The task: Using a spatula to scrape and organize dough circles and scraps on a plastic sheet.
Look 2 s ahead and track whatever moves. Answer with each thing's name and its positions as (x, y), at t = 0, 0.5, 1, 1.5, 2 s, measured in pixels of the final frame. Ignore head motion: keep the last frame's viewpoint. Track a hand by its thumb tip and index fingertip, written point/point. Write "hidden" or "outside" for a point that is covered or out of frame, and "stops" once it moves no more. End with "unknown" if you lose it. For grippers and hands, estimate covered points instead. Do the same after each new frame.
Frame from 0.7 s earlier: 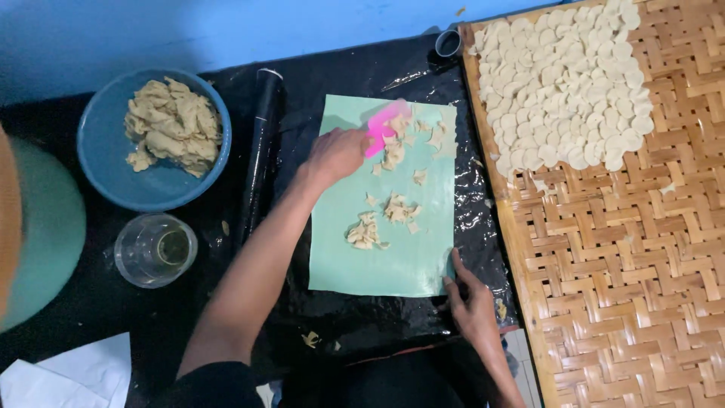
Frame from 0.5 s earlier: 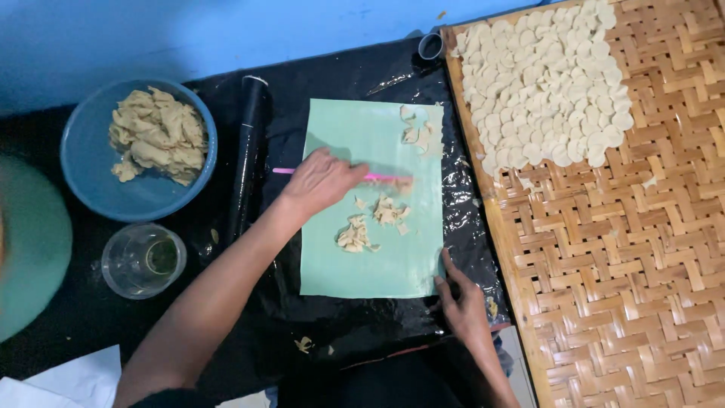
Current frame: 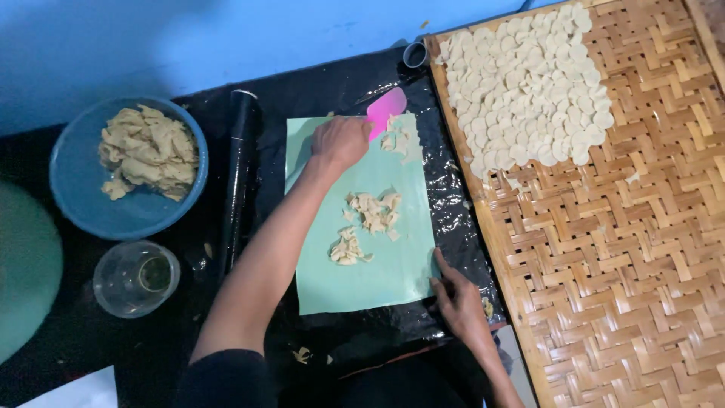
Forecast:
pink spatula: (374, 121) (374, 195) (328, 192) (299, 264) (367, 233)
pile of dough scraps: (375, 212) (381, 216) (367, 220) (367, 220) (382, 231)
left hand: (369, 122)/(360, 132) (372, 198)/(355, 190) (323, 197)/(314, 206) (306, 283)/(303, 280) (353, 261)/(349, 259)
right hand: (433, 281)/(439, 250) (434, 278)/(442, 248) (433, 274)/(443, 249) (420, 257)/(427, 236) (400, 252)/(400, 235)

